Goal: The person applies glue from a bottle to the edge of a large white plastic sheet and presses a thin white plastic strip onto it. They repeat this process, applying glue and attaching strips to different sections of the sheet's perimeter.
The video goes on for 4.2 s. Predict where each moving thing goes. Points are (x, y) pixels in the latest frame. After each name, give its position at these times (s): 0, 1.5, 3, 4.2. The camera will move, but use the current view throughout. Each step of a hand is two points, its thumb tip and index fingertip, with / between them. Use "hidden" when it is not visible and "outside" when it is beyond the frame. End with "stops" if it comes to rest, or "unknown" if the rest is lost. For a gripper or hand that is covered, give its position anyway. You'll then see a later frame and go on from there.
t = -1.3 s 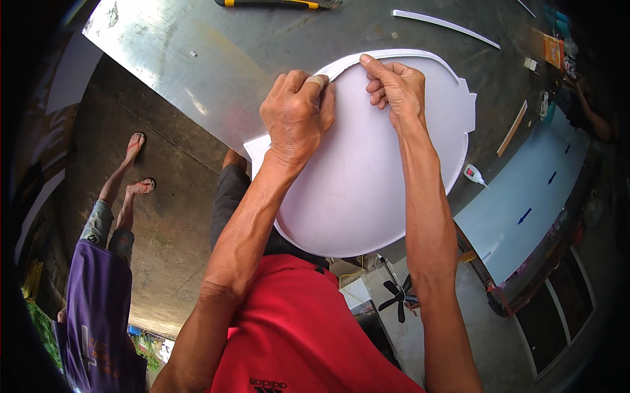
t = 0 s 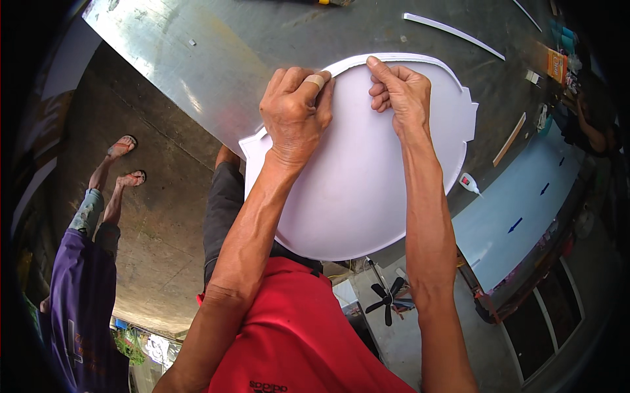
thin white plastic strip: (356, 60) (347, 63) stops
right hand: (368, 56)/(374, 79) (353, 72)/(347, 61) (348, 72)/(345, 61) (360, 72)/(363, 59)

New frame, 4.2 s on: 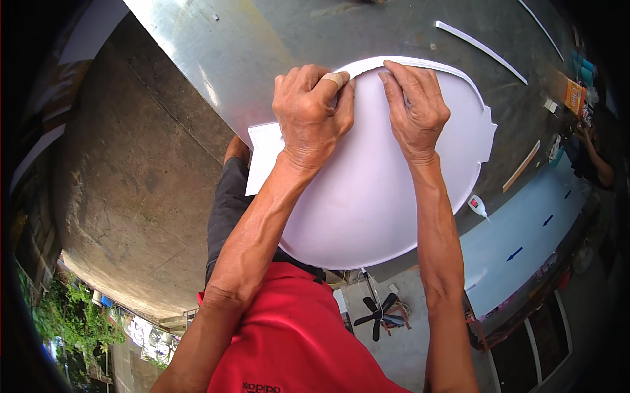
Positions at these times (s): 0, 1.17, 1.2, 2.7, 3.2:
right hand: (383, 76)/(388, 61) (376, 72)/(373, 58) (376, 72)/(373, 58) (378, 74)/(381, 61) (378, 72)/(381, 61)

